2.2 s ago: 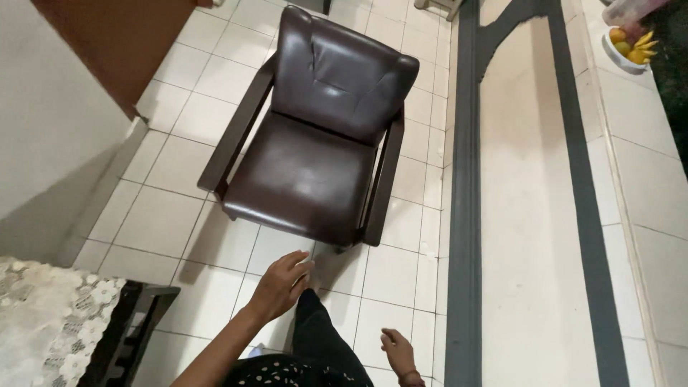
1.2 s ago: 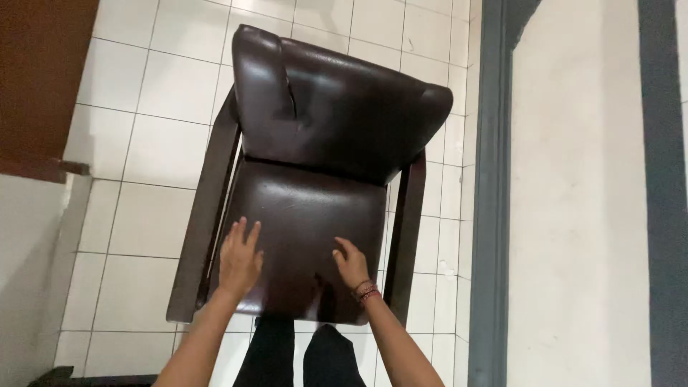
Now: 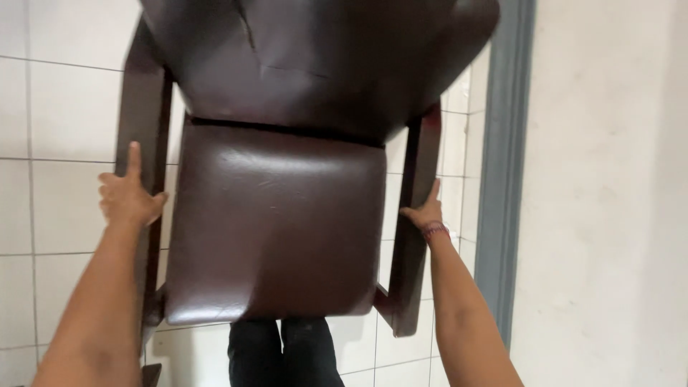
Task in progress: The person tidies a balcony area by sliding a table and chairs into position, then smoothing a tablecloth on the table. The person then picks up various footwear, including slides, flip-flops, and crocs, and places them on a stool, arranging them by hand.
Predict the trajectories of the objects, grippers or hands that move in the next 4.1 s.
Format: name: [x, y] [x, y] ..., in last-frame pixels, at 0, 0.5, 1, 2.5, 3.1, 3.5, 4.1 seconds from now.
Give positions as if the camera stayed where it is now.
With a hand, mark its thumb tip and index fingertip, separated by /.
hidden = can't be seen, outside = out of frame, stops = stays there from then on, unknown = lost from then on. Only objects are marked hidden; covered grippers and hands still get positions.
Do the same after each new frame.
dark brown leather armchair: [288, 145] [261, 158] [195, 182] [19, 322] [14, 328] [2, 331] [0, 336]
left hand: [170, 196]/[135, 143] [148, 245]/[96, 202] [105, 331]/[22, 319] outside outside outside outside
right hand: [401, 211]/[442, 179] [392, 200]/[424, 178] [350, 185]/[374, 158] [101, 183]/[82, 137] [70, 189]/[30, 131] [38, 186]/outside [40, 192]/outside

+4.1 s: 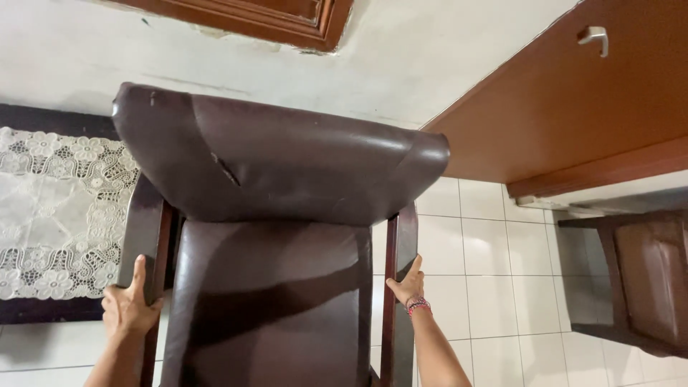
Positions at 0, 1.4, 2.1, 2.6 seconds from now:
dark brown leather armchair: [279, 231] [286, 241] [302, 231] [285, 235]
left hand: [163, 302]/[140, 255] outside/[162, 379] [146, 348]/[121, 316] [154, 347]/[116, 341]
right hand: [388, 283]/[422, 256] [379, 383]/[386, 357] [367, 352]/[366, 328] [170, 271]/[127, 248]

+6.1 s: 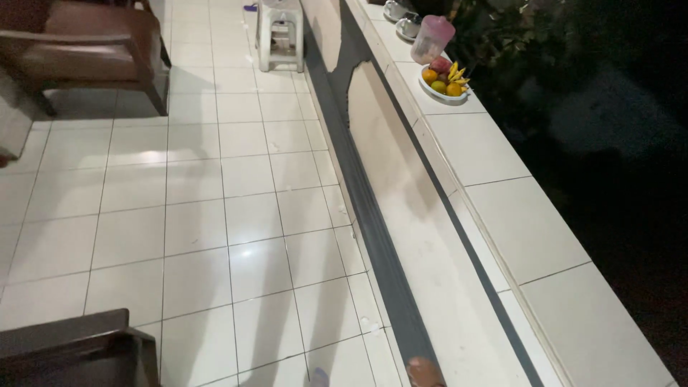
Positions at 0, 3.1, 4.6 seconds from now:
right hand: [405, 374]/[406, 368] outside outside

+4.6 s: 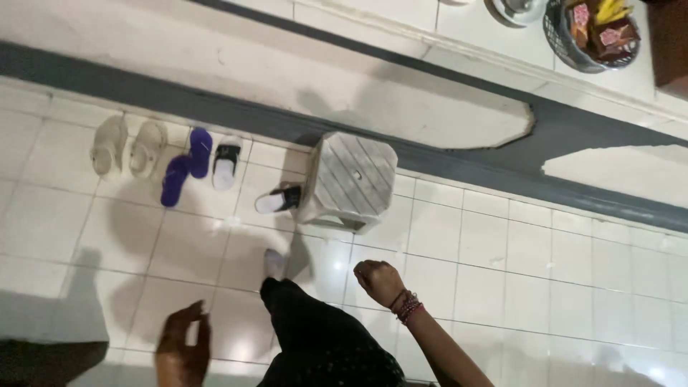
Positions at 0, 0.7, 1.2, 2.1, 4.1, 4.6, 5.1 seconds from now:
white slide with black strap: [279, 199] [279, 199] [279, 199] [265, 178] hidden hidden hidden
left hand: [203, 313]/[198, 302] [222, 239]/[227, 224] [258, 202]/[265, 193] [252, 186]/[254, 177] [261, 193]/[271, 177] [224, 170]/[221, 152] [230, 169]/[229, 154]
right hand: [356, 269]/[356, 268] [299, 229]/[299, 230] [282, 225]/[281, 226] [269, 197]/[276, 190] unknown

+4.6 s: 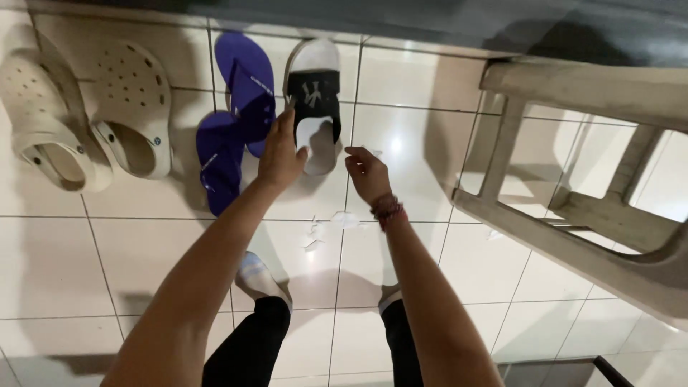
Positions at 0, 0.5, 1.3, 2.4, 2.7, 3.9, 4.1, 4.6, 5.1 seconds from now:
white slide with black strap: [314, 105] [318, 106] [456, 348] outside outside hidden hidden outside outside
purple flip-flop: [247, 91] [247, 91] [247, 91] [247, 91] [247, 91] [247, 91] [251, 105] [271, 309] outside
left hand: [306, 150]/[290, 106] [309, 131]/[301, 98] [396, 373]/[394, 329] outside [620, 364]/[654, 339] [256, 128]/[238, 100] [271, 136]/[256, 108] [257, 309]/[255, 281] [452, 384]/[444, 339]
right hand: [354, 159]/[353, 147] [336, 146]/[349, 123] outside/[493, 367] outside outside [301, 132]/[312, 113] [281, 134]/[299, 114] [297, 307]/[300, 294] outside

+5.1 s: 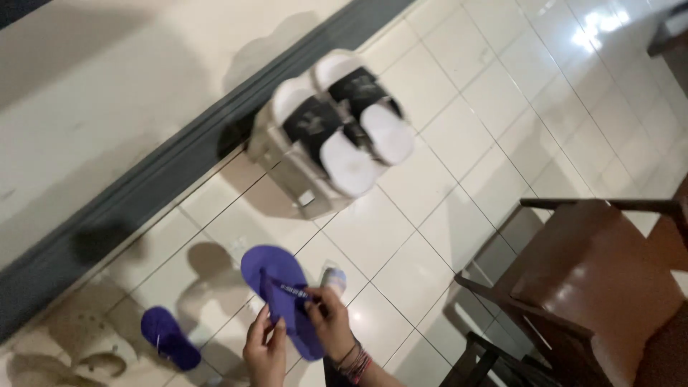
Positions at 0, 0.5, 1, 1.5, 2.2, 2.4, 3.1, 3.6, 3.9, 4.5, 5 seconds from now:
purple flip-flop: [285, 299] [381, 144] [372, 99] stops
purple flip-flop: [170, 338] [170, 338] [170, 338] [170, 338] [170, 338] [170, 338] [172, 333] [196, 269] [261, 222] [338, 125] [329, 135]
left hand: [282, 323]/[267, 307] [373, 182]/[365, 171] [366, 137]/[354, 103] [316, 243]/[299, 221] [162, 377]/[132, 378] [155, 358]/[128, 358] [173, 344]/[168, 331] [203, 278]/[192, 259] [270, 237]/[258, 215] [347, 150]/[334, 127] [301, 224]/[279, 204]
right hand: [307, 306]/[307, 292] [401, 160]/[401, 150] [374, 114]/[379, 88] [362, 172]/[381, 151] [195, 338]/[187, 331] [179, 328]/[168, 320] [188, 331]/[181, 319] [218, 261]/[208, 246] [283, 217]/[275, 202] [359, 144]/[356, 121] [349, 166]/[351, 145]

